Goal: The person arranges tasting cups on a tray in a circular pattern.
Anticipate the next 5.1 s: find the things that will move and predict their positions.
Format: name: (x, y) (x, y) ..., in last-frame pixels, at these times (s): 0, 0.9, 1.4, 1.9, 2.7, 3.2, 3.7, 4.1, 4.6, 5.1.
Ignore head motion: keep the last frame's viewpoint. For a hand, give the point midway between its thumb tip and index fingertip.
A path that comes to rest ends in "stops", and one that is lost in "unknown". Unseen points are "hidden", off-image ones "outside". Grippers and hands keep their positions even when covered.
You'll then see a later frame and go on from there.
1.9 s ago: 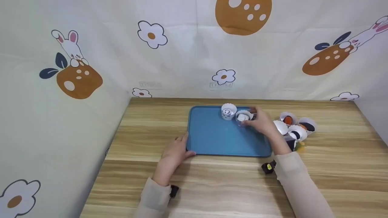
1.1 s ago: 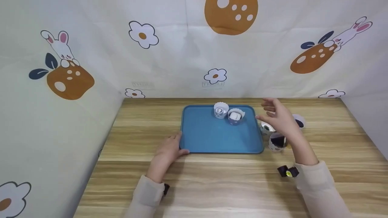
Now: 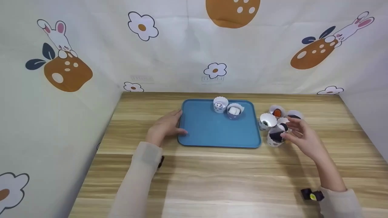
paper cup with seaweed cone roll: (276, 137) (276, 137) (276, 137) (272, 138) (273, 140) (273, 139) (268, 134) (257, 128) (245, 124) (242, 124)
right hand: (283, 127) (281, 135) (277, 136) (270, 138) (270, 140) (271, 138) (266, 134) (255, 127) (243, 123) (239, 123)

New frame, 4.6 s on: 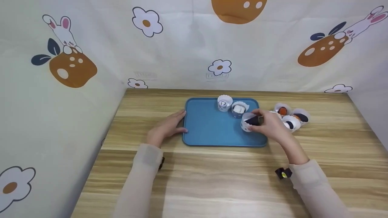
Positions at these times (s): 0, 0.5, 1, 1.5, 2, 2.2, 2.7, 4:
right hand: (248, 122) (243, 121) (241, 121) (241, 121) (248, 118) (252, 116) (265, 112) (292, 113)

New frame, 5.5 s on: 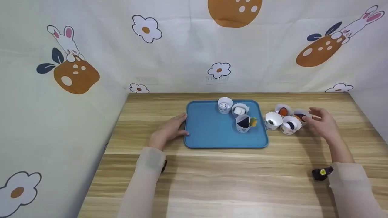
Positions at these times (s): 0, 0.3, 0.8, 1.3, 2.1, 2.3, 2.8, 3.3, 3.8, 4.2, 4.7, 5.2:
paper cup with orange and black sushi: (301, 117) (301, 117) (302, 117) (302, 117) (309, 116) (309, 115) (311, 115) (306, 115) (297, 119) (287, 124) (274, 130) (262, 134)
right hand: (305, 114) (303, 116) (300, 118) (299, 118) (304, 117) (306, 116) (307, 116) (302, 117) (294, 121) (284, 125) (271, 131) (258, 136)

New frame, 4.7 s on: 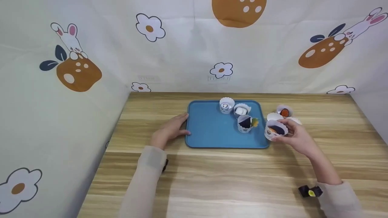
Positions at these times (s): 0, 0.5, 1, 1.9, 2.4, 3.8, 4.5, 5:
paper cup with orange and black sushi: (276, 130) (263, 134) (254, 137) (247, 138) (247, 137) stops
right hand: (273, 132) (260, 136) (251, 138) (247, 139) (247, 139) (272, 127) (303, 118) (302, 121)

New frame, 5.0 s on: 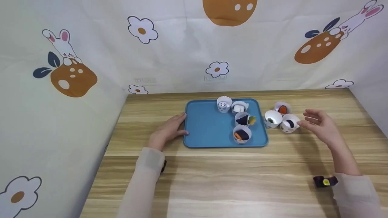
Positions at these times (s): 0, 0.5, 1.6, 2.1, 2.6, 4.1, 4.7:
right hand: (300, 117) (296, 119) (289, 123) stops

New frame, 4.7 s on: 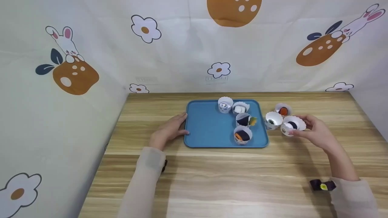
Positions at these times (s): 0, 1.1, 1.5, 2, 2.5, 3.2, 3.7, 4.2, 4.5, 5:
paper cup with black-banded white sushi: (293, 126) (265, 123) (253, 124) (238, 125) (232, 125) (225, 126) (221, 127) (221, 133) (222, 134) (224, 136)
right hand: (290, 126) (262, 124) (248, 125) (235, 126) (228, 126) (220, 127) (216, 129) (216, 135) (217, 136) (219, 138)

